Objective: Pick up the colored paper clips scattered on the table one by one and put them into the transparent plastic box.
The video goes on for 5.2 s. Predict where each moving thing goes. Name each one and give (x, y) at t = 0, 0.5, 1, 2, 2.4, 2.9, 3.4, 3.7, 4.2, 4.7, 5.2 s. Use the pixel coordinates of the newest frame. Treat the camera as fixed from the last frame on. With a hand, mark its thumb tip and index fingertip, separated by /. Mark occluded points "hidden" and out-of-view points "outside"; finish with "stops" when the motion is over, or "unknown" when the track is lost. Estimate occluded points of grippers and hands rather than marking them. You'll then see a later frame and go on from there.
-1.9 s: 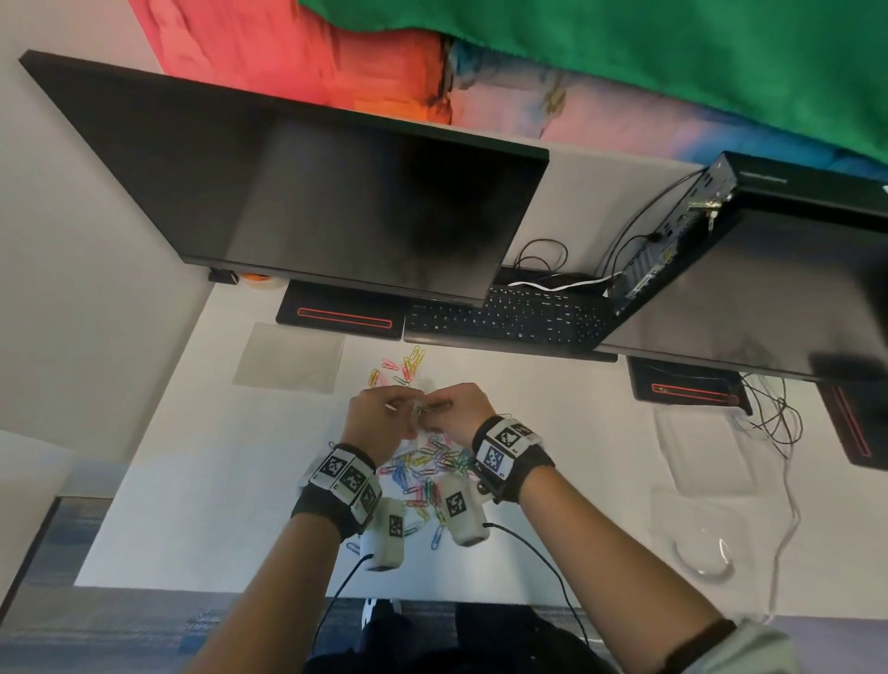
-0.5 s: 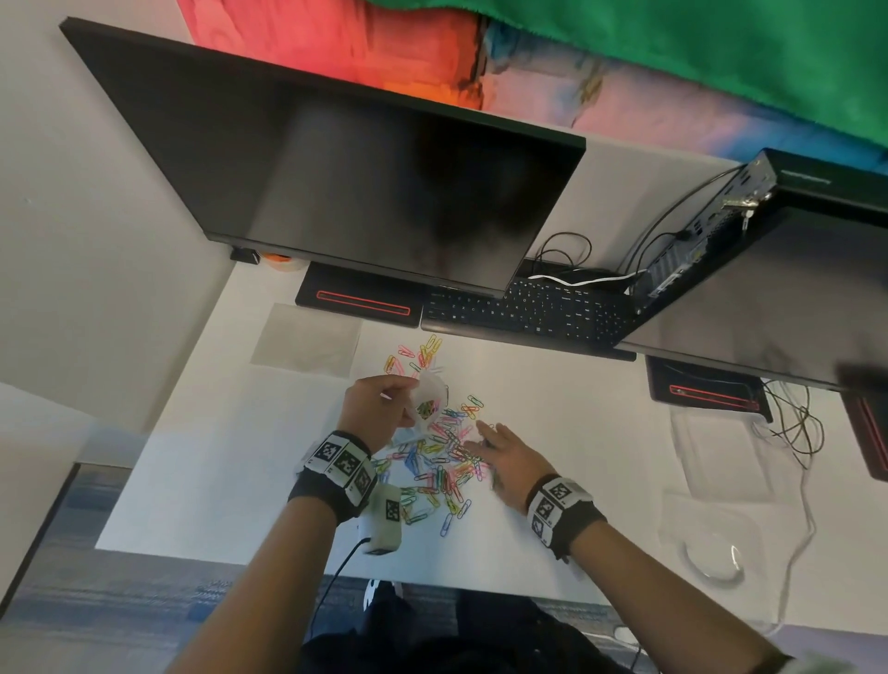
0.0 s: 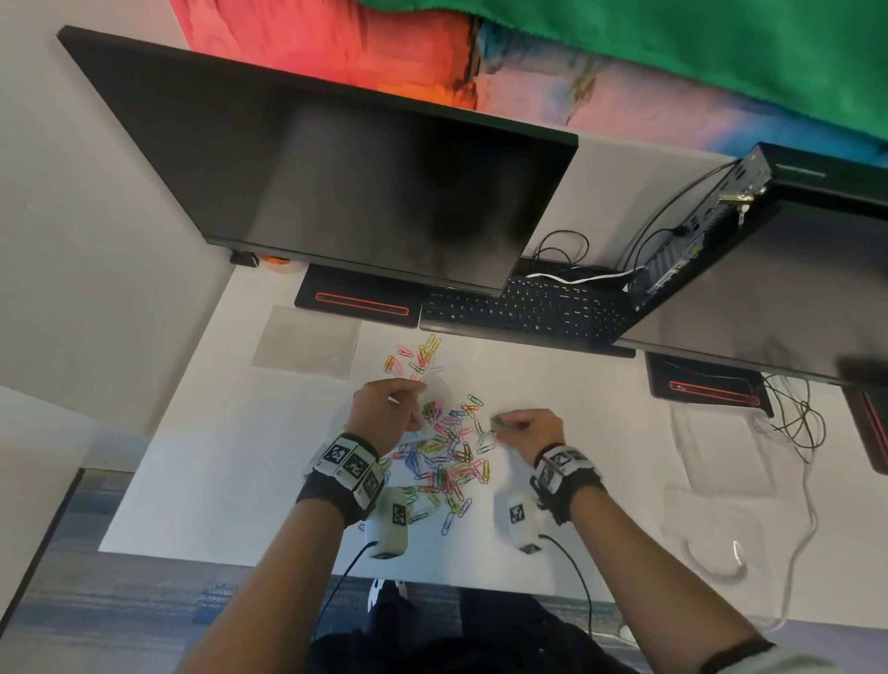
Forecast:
small clear plastic bag: (431, 402) (439, 406) (441, 411) (429, 398) (433, 403) (449, 420) (448, 416) (441, 412) (438, 412) (447, 418) (438, 423)
left hand: (407, 393)/(423, 390) (425, 397)/(441, 395) (425, 396)/(442, 394) (396, 389)/(414, 386) (411, 397)/(428, 393) (440, 408)/(453, 408) (424, 407)/(442, 404) (416, 401)/(431, 397) (419, 400)/(430, 401) (425, 406)/(439, 403) (424, 408)/(442, 406)
right hand: (496, 426)/(498, 416) (450, 408)/(449, 401) (452, 400)/(440, 403) (465, 470)/(447, 437) (488, 422)/(487, 415) (463, 416)/(453, 410) (497, 426)/(487, 403) (493, 481)/(463, 452) (492, 463)/(476, 450) (476, 402)/(471, 391) (461, 421)/(438, 428)

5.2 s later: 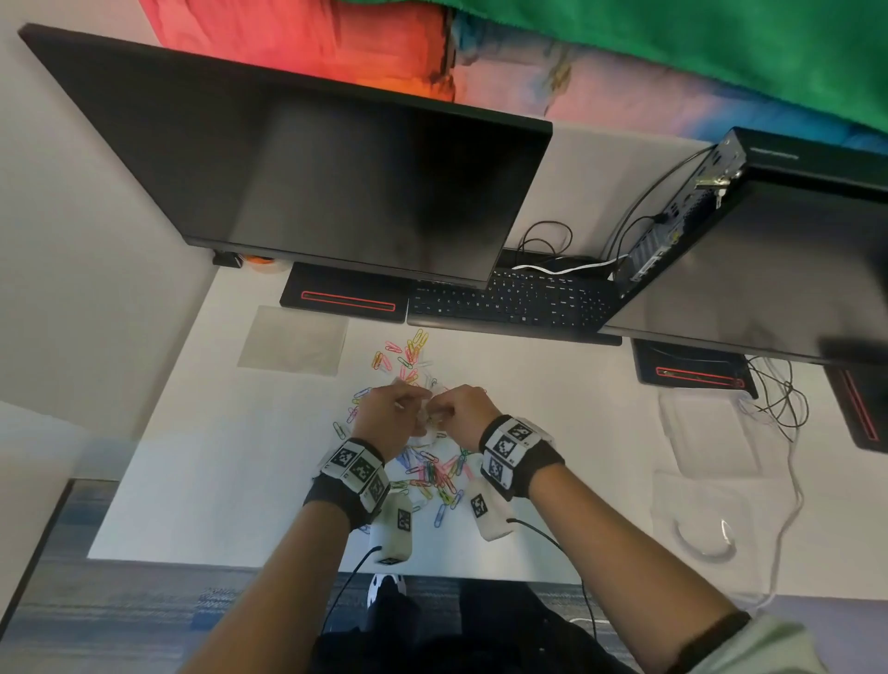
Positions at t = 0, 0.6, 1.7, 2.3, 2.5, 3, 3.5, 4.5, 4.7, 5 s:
small clear plastic bag: (426, 416) (384, 395) (408, 414) (402, 411) (397, 412) (390, 413) (387, 415) (403, 411) (387, 411) (376, 411)
pile of colored paper clips: (431, 470) (431, 470) (431, 470) (431, 470) (431, 470) (417, 459) (408, 458) stops
left hand: (412, 401)/(430, 399) (352, 374)/(373, 366) (391, 399)/(403, 396) (380, 399)/(392, 395) (378, 399)/(390, 396) (369, 402)/(381, 398) (371, 400)/(380, 400) (384, 402)/(396, 401) (367, 400)/(379, 397) (351, 400)/(365, 397)
right hand: (449, 413)/(427, 421) (437, 425)/(435, 394) (418, 413)/(411, 400) (491, 430)/(487, 406) (503, 501)/(510, 426) (433, 493)/(464, 417) (442, 456)/(434, 442) (435, 398)/(427, 390) (482, 471)/(499, 408) (454, 479)/(458, 428)

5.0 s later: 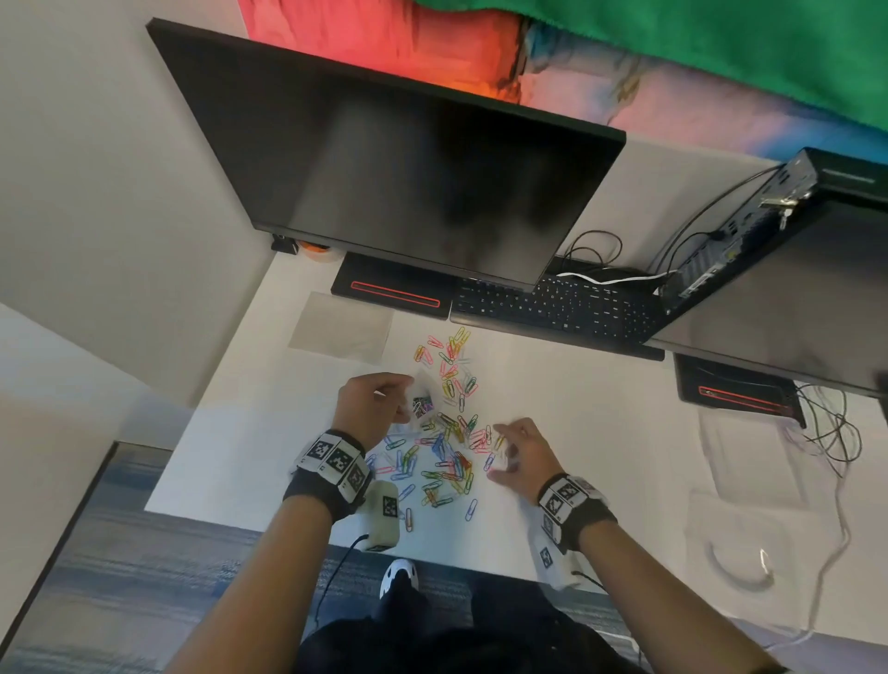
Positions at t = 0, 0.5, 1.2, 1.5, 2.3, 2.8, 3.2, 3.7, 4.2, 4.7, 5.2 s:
small clear plastic bag: (422, 400) (423, 400) (438, 407) (436, 410) (428, 387) (412, 383) (349, 376) (366, 388) (377, 388) (366, 390) (323, 396)
left hand: (399, 387)/(412, 385) (399, 389)/(414, 385) (420, 391)/(435, 391) (425, 390)/(440, 392) (417, 371)/(429, 368) (385, 360)/(404, 359) (331, 351)/(347, 350) (351, 370)/(363, 367) (360, 372)/(370, 370) (343, 372)/(356, 368) (287, 385)/(303, 378)
right hand: (488, 476)/(494, 427) (446, 466)/(449, 421) (481, 387)/(477, 380) (444, 397)/(441, 395) (443, 380)/(434, 377) (475, 344)/(471, 335) (419, 357)/(425, 339) (449, 365)/(445, 366) (386, 368)/(384, 361) (404, 357)/(380, 366) (358, 461)/(346, 425)

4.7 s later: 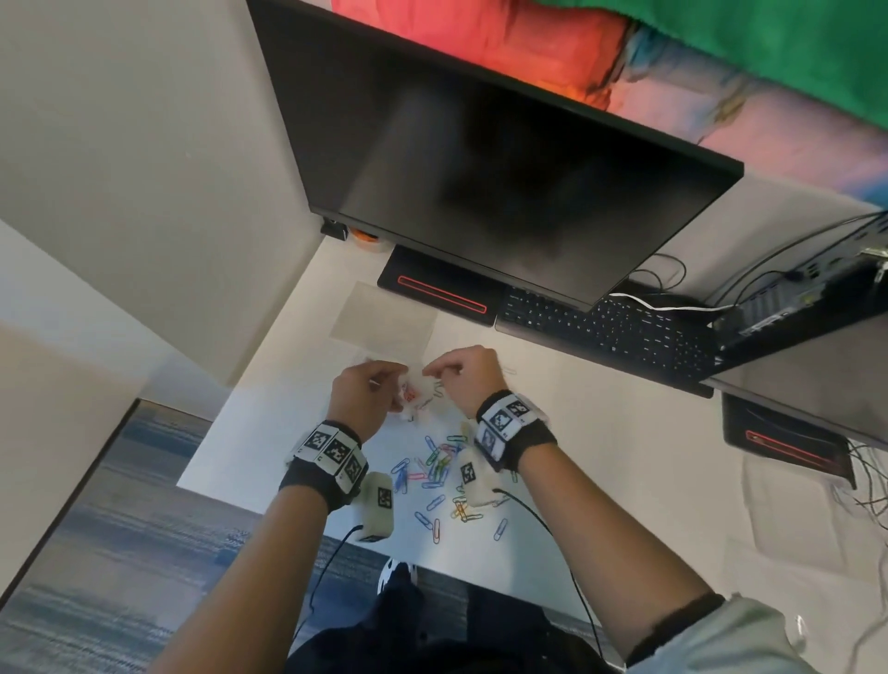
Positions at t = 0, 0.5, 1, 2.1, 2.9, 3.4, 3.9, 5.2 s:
small clear plastic bag: (412, 395) (368, 396) (387, 401) (427, 424) (418, 419) (437, 422) (454, 425) (400, 403)
pile of colored paper clips: (440, 468) (440, 468) (491, 441) (473, 476) (512, 424) (569, 435) stops
left hand: (391, 374)/(403, 371) (334, 380)/(350, 375) (370, 390)/(388, 387) (416, 409)/(430, 404) (397, 409)/(418, 396) (432, 406)/(447, 404) (442, 405)/(462, 403) (371, 376)/(393, 372)
right hand: (454, 366)/(428, 372) (394, 466)/(383, 425) (465, 484)/(440, 481) (442, 416)/(438, 430) (494, 478)/(469, 432) (491, 414)/(488, 402) (462, 419)/(453, 420) (460, 393)/(456, 371)

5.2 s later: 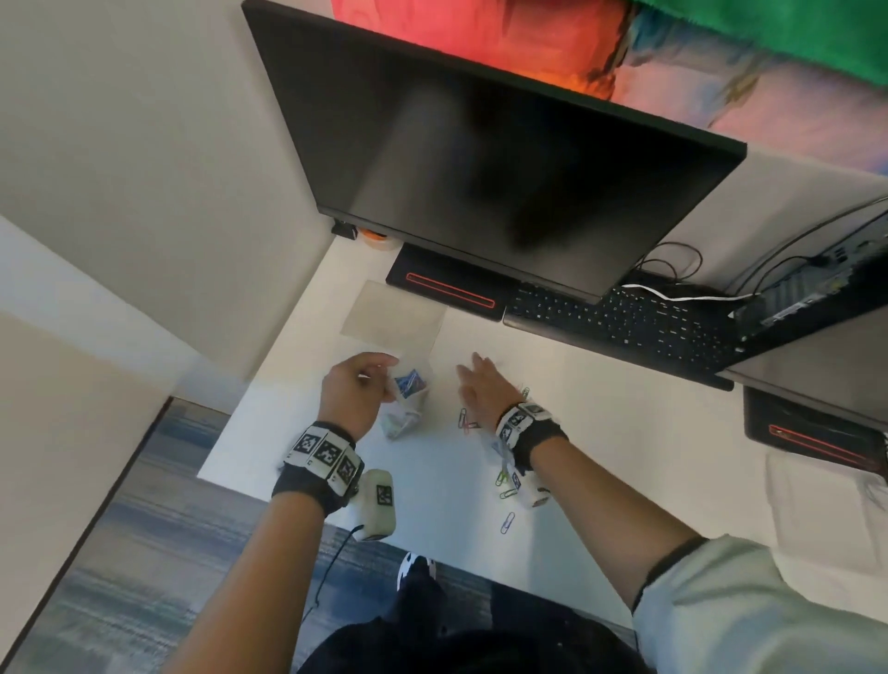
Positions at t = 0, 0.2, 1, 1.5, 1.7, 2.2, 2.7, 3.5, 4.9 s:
small clear plastic bag: (404, 397) (407, 398) (463, 405) (444, 401) (428, 402) (437, 406) (456, 407) stops
pile of colored paper clips: (491, 438) (516, 412) (498, 455) (498, 455) (498, 455) (498, 455) (498, 455) (498, 455) (516, 465)
left hand: (375, 372)/(396, 367) (377, 372)/(398, 368) (442, 390)/(460, 389) (420, 386)/(437, 384) (403, 387)/(421, 384) (415, 390)/(435, 389) (435, 394)/(454, 393) (447, 398)/(466, 396) (433, 399)/(455, 398)
right hand: (467, 387)/(464, 365) (471, 430)/(460, 398) (474, 401)/(474, 391) (523, 357)/(507, 350) (511, 376)/(508, 355) (516, 447)/(507, 404) (532, 418)/(534, 408) (475, 405)/(460, 413) (537, 472)/(514, 460)

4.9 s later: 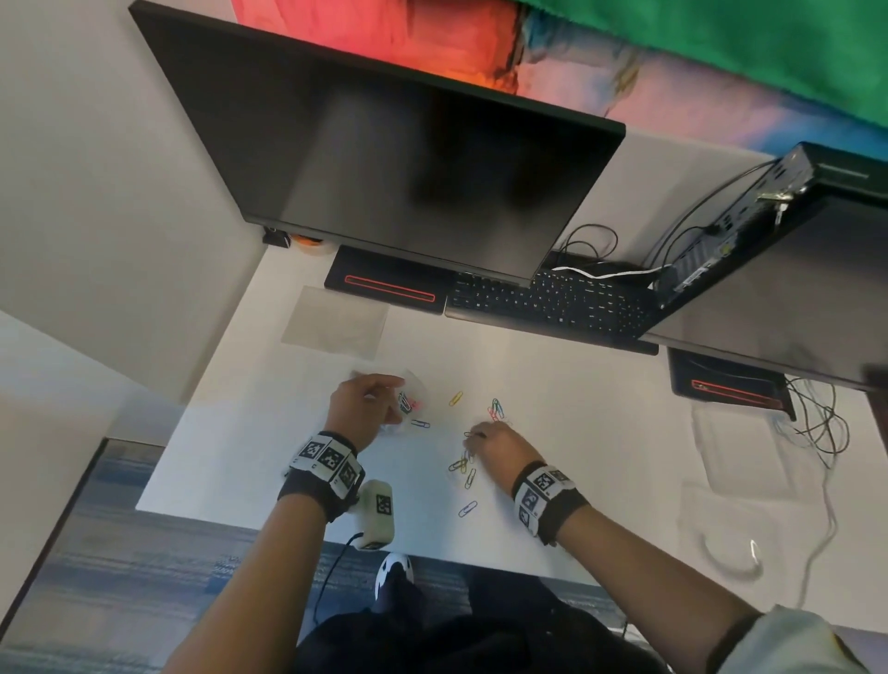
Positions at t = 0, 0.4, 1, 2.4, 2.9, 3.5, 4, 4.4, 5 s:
small clear plastic bag: (405, 402) (410, 405) (398, 407) (400, 399) (419, 399) (431, 406) (424, 400) (421, 402) (421, 407)
pile of colored paper clips: (468, 447) (468, 451) (468, 451) (468, 451) (469, 465) (470, 466) (470, 466) (461, 469) (471, 466)
left hand: (379, 393)/(401, 389) (391, 396)/(407, 393) (387, 385)/(401, 390) (385, 379)/(399, 379) (407, 381)/(419, 382) (424, 387)/(435, 391) (408, 384)/(420, 385) (402, 387)/(416, 387) (400, 391)/(416, 393)
right hand: (490, 453)/(468, 445) (451, 390)/(450, 379) (410, 391)/(399, 399) (491, 469)/(476, 422) (495, 451)/(477, 444) (443, 392)/(442, 387) (485, 393)/(472, 388) (442, 520)/(437, 460) (491, 486)/(479, 484)

